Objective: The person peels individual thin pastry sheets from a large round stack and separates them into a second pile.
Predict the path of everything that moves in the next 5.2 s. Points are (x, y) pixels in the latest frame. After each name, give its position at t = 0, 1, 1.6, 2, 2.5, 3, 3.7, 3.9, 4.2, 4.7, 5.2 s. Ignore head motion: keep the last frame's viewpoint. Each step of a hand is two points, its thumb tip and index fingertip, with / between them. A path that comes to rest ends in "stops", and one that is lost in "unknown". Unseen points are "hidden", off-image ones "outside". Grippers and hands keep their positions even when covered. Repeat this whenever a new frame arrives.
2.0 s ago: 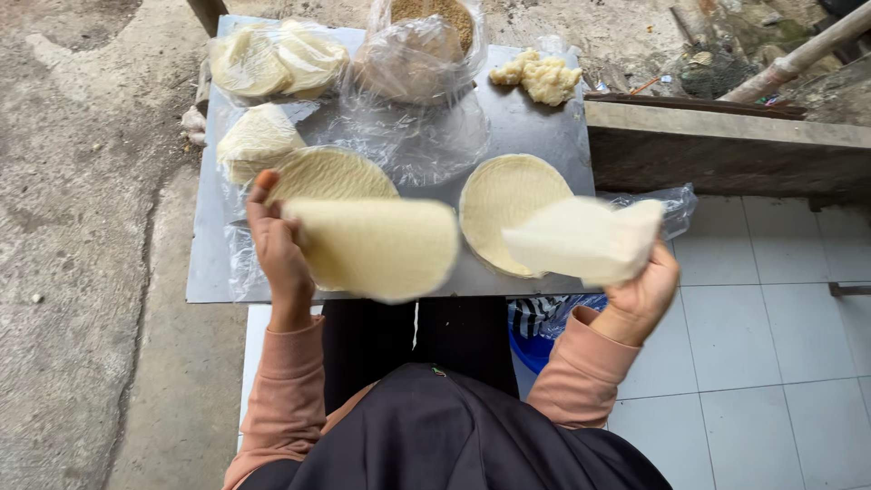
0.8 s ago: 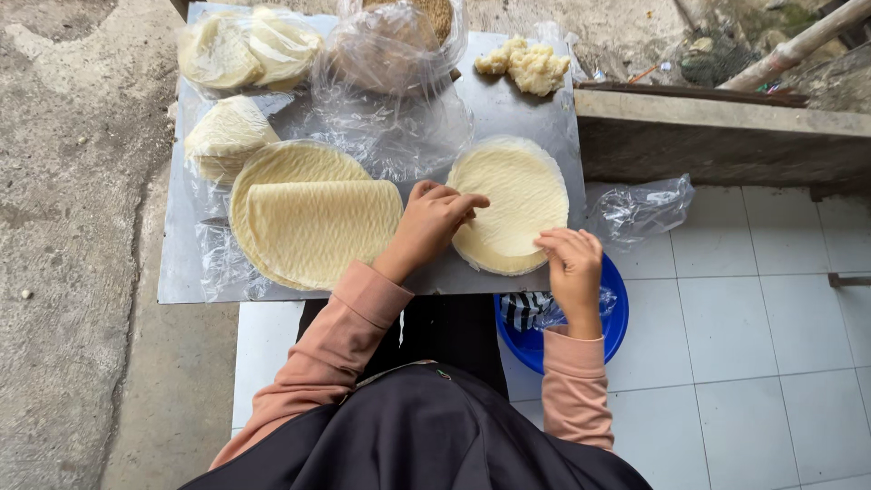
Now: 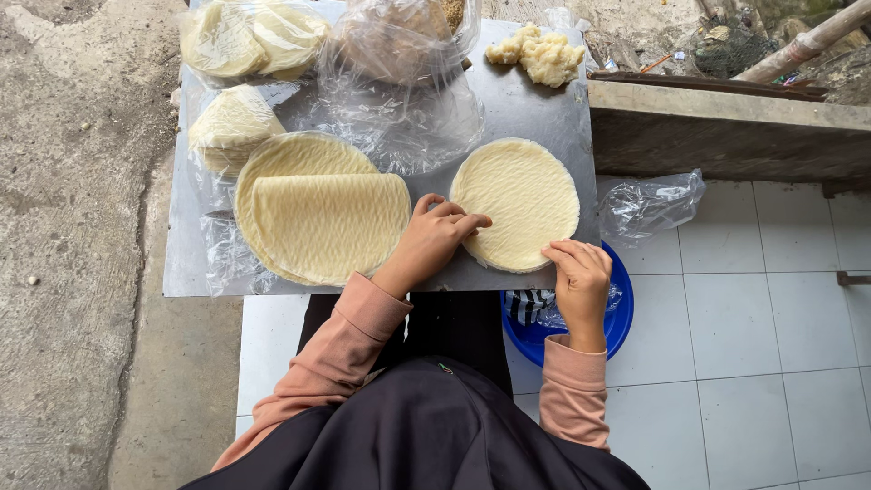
thin round pastry sheet: (331, 227) (331, 227) (315, 229) (385, 225) (404, 252) (440, 258) (482, 249) (488, 254) (467, 270) (462, 275) (462, 278)
left hand: (468, 227)/(487, 219) (296, 274)/(275, 251) (308, 294)/(263, 266) (354, 301)/(358, 236) (383, 276)/(383, 244) (443, 285)/(440, 253) (499, 279)/(499, 246) (499, 277)/(503, 245) (474, 282)/(471, 237) (465, 290)/(464, 243) (465, 288)/(462, 243)
right hand: (556, 253)/(546, 250) (345, 275)/(338, 268) (329, 285)/(328, 280) (379, 287)/(376, 265) (406, 272)/(412, 255) (446, 293)/(460, 269) (517, 281)/(511, 276) (525, 279)/(521, 266) (488, 291)/(477, 278) (477, 294)/(479, 277) (475, 291)/(473, 285)

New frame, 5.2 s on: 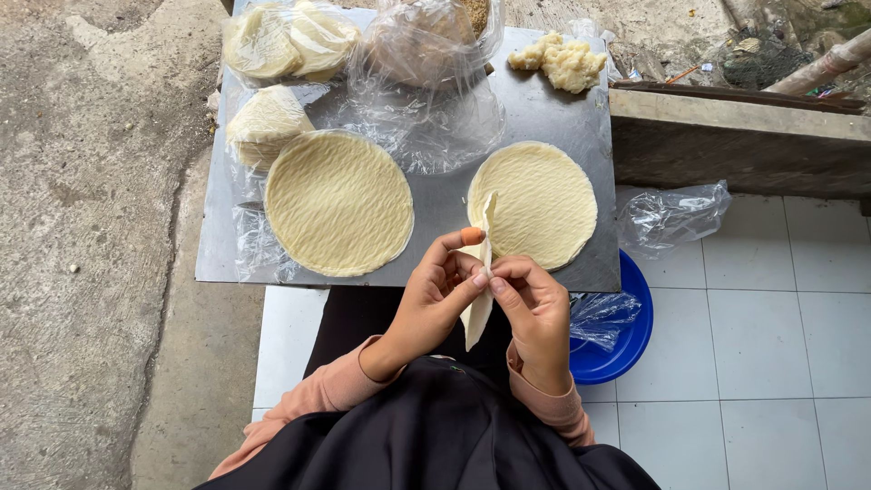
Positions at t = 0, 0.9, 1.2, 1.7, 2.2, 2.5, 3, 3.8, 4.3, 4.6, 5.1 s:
thin round pastry sheet: hidden hidden hidden (498, 279) (484, 285) (486, 286) (524, 264) (633, 303) (363, 242) (403, 309) (571, 217)
thin round pastry sheet: (480, 271) (472, 267) (465, 265) (473, 269) (456, 274) (468, 274) (456, 259) (208, 209) (324, 224) (383, 232) (383, 232)
left hand: (483, 279)/(481, 235) (464, 267)/(456, 226) (462, 268)/(447, 220) (457, 262)/(444, 218) (444, 251)/(430, 214) (462, 254)/(462, 223) (417, 214)/(419, 201) (277, 203)/(269, 193) (307, 267)/(283, 249) (425, 293)/(425, 270) (588, 231)/(596, 199)
right hand: (493, 282)/(491, 277) (488, 273)/(483, 258) (497, 272)/(483, 251) (511, 251)/(505, 247) (510, 264)/(509, 259) (513, 263)/(501, 250) (574, 245)/(557, 250) (693, 254)/(688, 253) (382, 198)/(382, 187) (433, 298)/(415, 234) (569, 212)/(578, 179)

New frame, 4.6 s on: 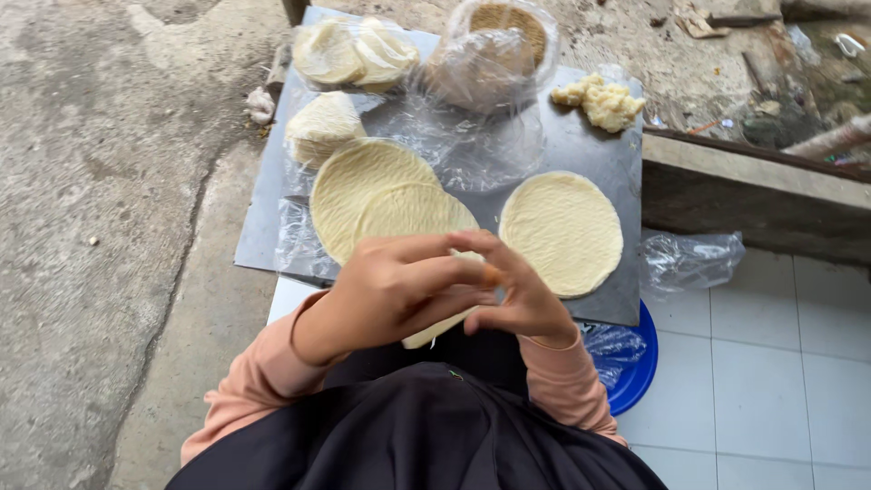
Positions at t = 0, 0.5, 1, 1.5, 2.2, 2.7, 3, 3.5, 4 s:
thin round pastry sheet: (442, 316) (604, 246) (637, 229) (549, 239) (550, 235) stops
thin round pastry sheet: (415, 227) (415, 227) (415, 227) (415, 227) (415, 227) (415, 227) (411, 249) stops
left hand: (479, 299)/(483, 278) (627, 260)/(636, 231) (611, 199)/(626, 189) (553, 187)/(563, 178) (553, 179)/(562, 164) (384, 216)/(371, 188) (348, 289)/(320, 260) (351, 281)/(330, 254) (364, 283)/(334, 258)
right hand: (475, 307)/(460, 246) (602, 242)/(613, 212) (670, 235)/(667, 226) (604, 211)/(606, 214) (607, 207)/(613, 207) (449, 311)/(457, 283) (424, 314)/(414, 301) (425, 306)/(419, 299) (405, 291)/(409, 275)

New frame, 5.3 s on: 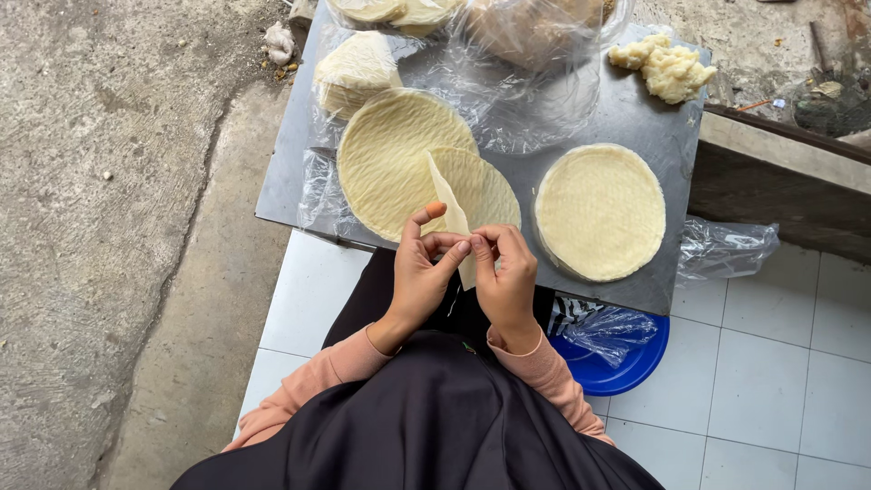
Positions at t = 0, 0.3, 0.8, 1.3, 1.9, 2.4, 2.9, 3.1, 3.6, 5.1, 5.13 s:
thin round pastry sheet: hidden hidden hidden hidden hidden (492, 243) (489, 258) (488, 262) (505, 270) (542, 265) (543, 265)
thin round pastry sheet: (463, 208) (473, 209) (474, 209) (475, 204) (463, 226) (460, 237) (478, 237) (480, 242) (489, 246) (513, 258) (513, 258)
left hand: (465, 245)/(443, 209) (461, 246)/(445, 207) (455, 250)/(444, 213) (473, 238)/(445, 192) (456, 235)/(435, 196) (440, 225)/(422, 185) (481, 223)/(460, 175) (481, 231)/(467, 185) (500, 241)/(488, 189) (552, 206)/(549, 159) (550, 203)/(547, 158)
right hand: (475, 236)/(478, 237) (497, 226)/(489, 233) (482, 231)/(479, 229) (476, 234)/(473, 228) (455, 256)/(474, 215) (500, 224)/(498, 223) (502, 231)/(495, 228) (508, 237)/(495, 231) (524, 246)/(514, 230) (553, 208)/(549, 197) (556, 205)/(553, 196)

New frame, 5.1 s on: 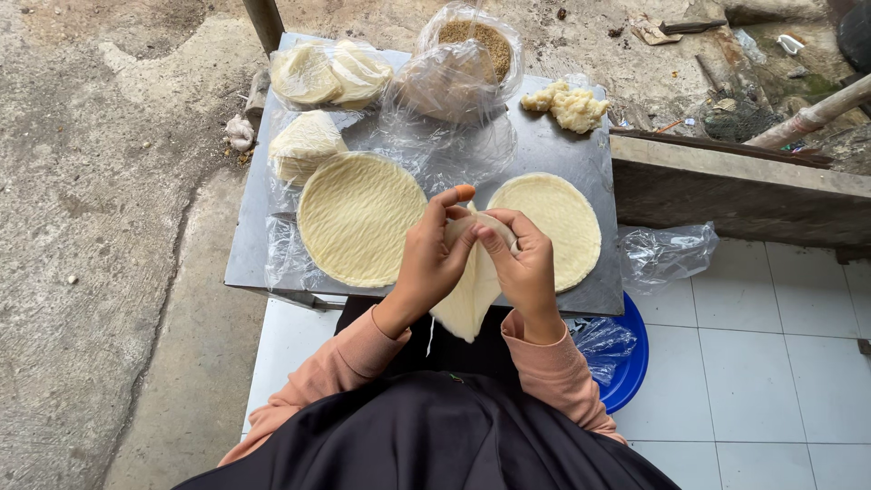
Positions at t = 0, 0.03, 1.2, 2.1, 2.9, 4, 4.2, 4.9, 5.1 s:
thin round pastry sheet: (479, 276) (480, 276) (661, 254) (574, 221) (553, 221) (557, 228) stops
thin round pastry sheet: (463, 279) (463, 279) (423, 228) (405, 222) (405, 222) (422, 248) (458, 233) (618, 220) (592, 231)
left hand: (480, 225)/(468, 187) (478, 223)/(467, 187) (425, 212)/(402, 154) (529, 239)/(558, 228) (494, 251)/(522, 240) (400, 232)/(416, 210) (432, 221)/(447, 207) (594, 179)/(616, 162) (574, 188)/(594, 168)
right hand: (484, 228)/(480, 219) (486, 225)/(484, 219) (660, 232)/(649, 228) (591, 264)/(584, 262) (581, 283)/(566, 276) (443, 242)/(445, 234) (486, 234)/(487, 222) (660, 227)/(666, 227) (656, 234)/(659, 232)

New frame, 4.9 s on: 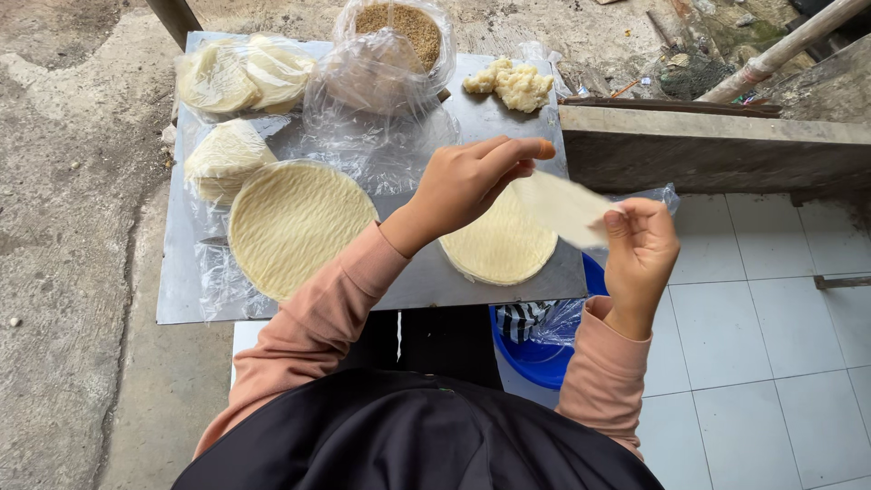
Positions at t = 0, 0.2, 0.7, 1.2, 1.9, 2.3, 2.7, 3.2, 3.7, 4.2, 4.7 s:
thin round pastry sheet: (565, 208) (543, 220) (497, 222) (495, 222) (499, 220) (499, 220) (499, 220) (499, 220) (499, 220) (499, 220) hidden
large round stack of pastry sheets: (301, 229) (301, 229) (301, 229) (301, 229) (301, 229) (301, 227) (337, 217) (379, 217) (415, 242) (387, 259) (404, 280)
thin round pastry sheet: hidden hidden hidden hidden hidden hidden hidden hidden hidden (380, 273) (499, 225)
left hand: (532, 170)/(550, 150) (515, 180)/(532, 156) (472, 167)/(483, 150) (470, 166)/(478, 145) (228, 255)/(192, 232) (236, 263)/(201, 238) (303, 257)/(279, 220) (411, 265)/(383, 219) (375, 290)/(336, 232) (370, 291)/(405, 273) (328, 280)/(382, 260)
right hand: (610, 209)/(617, 208) (609, 215)/(612, 213) (536, 181)/(541, 181) (536, 182)/(542, 178) (377, 258)/(379, 242) (266, 304)/(265, 270) (309, 281)/(318, 252) (417, 266)/(419, 259) (434, 234)/(419, 234) (375, 273)/(394, 250) (542, 169)/(534, 175)

